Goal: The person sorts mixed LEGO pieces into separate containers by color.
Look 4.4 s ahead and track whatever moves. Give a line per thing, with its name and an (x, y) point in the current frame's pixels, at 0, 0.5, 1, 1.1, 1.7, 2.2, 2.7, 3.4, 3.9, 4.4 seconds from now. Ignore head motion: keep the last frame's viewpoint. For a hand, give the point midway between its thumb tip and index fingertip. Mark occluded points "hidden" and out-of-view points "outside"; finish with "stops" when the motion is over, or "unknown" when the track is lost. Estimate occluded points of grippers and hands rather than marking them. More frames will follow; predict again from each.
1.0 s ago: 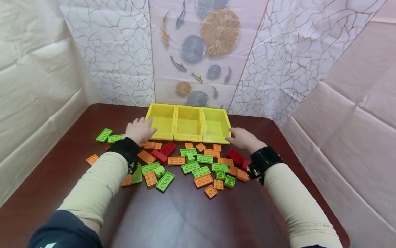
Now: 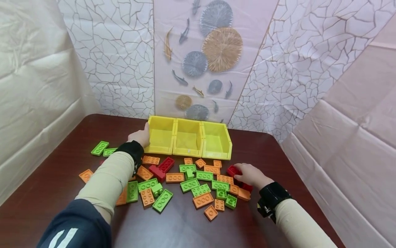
long red brick: (234, 172) (220, 150) (212, 143) (211, 145) (210, 148) stops
small red brick: (247, 187) (247, 187) (247, 187) (247, 187) (247, 187) (247, 187) (247, 187) (247, 182) (245, 179) (244, 178)
right hand: (237, 171) (222, 150) (216, 143) (215, 145) (212, 147) (212, 146) (230, 151) (249, 178) (243, 180) (242, 178)

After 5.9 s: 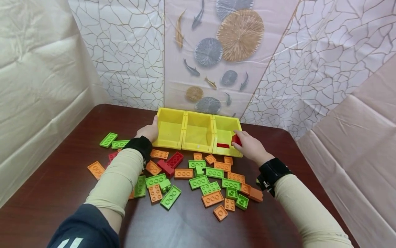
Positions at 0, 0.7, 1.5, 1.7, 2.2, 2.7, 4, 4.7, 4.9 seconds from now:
long red brick: (175, 160) (175, 160) (175, 160) (175, 160) (175, 160) (175, 160) (216, 143) (223, 134) (222, 136)
right hand: (236, 138) (234, 142) (234, 144) (234, 144) (202, 147) (178, 159) (221, 142) (228, 134) (226, 136)

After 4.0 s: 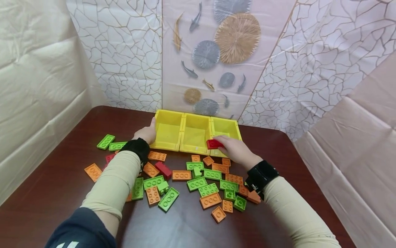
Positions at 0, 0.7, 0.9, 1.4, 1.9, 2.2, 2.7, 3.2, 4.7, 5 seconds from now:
long red brick: (214, 144) (221, 135) (220, 138) (219, 143) stops
left hand: (158, 130) (158, 129) (158, 129) (158, 129) (158, 129) (158, 129) (158, 130) (159, 128) (122, 168) (126, 166)
right hand: (219, 144) (226, 135) (224, 137) (223, 141) (223, 138) (231, 127) (242, 136) (241, 133) stops

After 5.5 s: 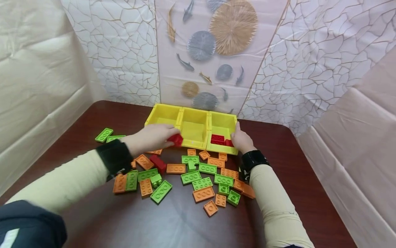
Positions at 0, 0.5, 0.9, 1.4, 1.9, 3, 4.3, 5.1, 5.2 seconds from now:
small red brick: (176, 140) (218, 132) (225, 128) (232, 129) (230, 135) stops
long red brick: (158, 163) (158, 163) (158, 163) (158, 163) (158, 163) (158, 163) (162, 162) (225, 138) (226, 138)
left hand: (181, 140) (221, 133) (228, 127) (233, 128) (232, 132) (196, 123) (167, 159) (225, 134) (227, 134)

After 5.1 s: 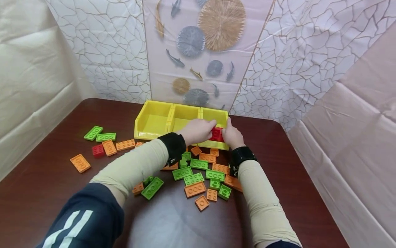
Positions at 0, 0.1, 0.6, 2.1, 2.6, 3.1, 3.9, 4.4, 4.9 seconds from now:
small red brick: (98, 151) (98, 151) (98, 151) (98, 151) (98, 151) (98, 148) (130, 131) (199, 131) (211, 130)
left hand: (215, 130) (218, 130) (215, 133) (138, 136) (104, 142) (106, 148) (139, 132) (204, 130) (216, 128)

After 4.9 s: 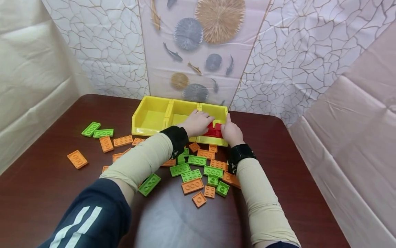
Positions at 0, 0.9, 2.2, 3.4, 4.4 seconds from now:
flat orange brick: (138, 142) (138, 142) (138, 142) (152, 143) (184, 127)
left hand: (215, 125) (210, 126) (158, 132) (159, 144) (188, 128)

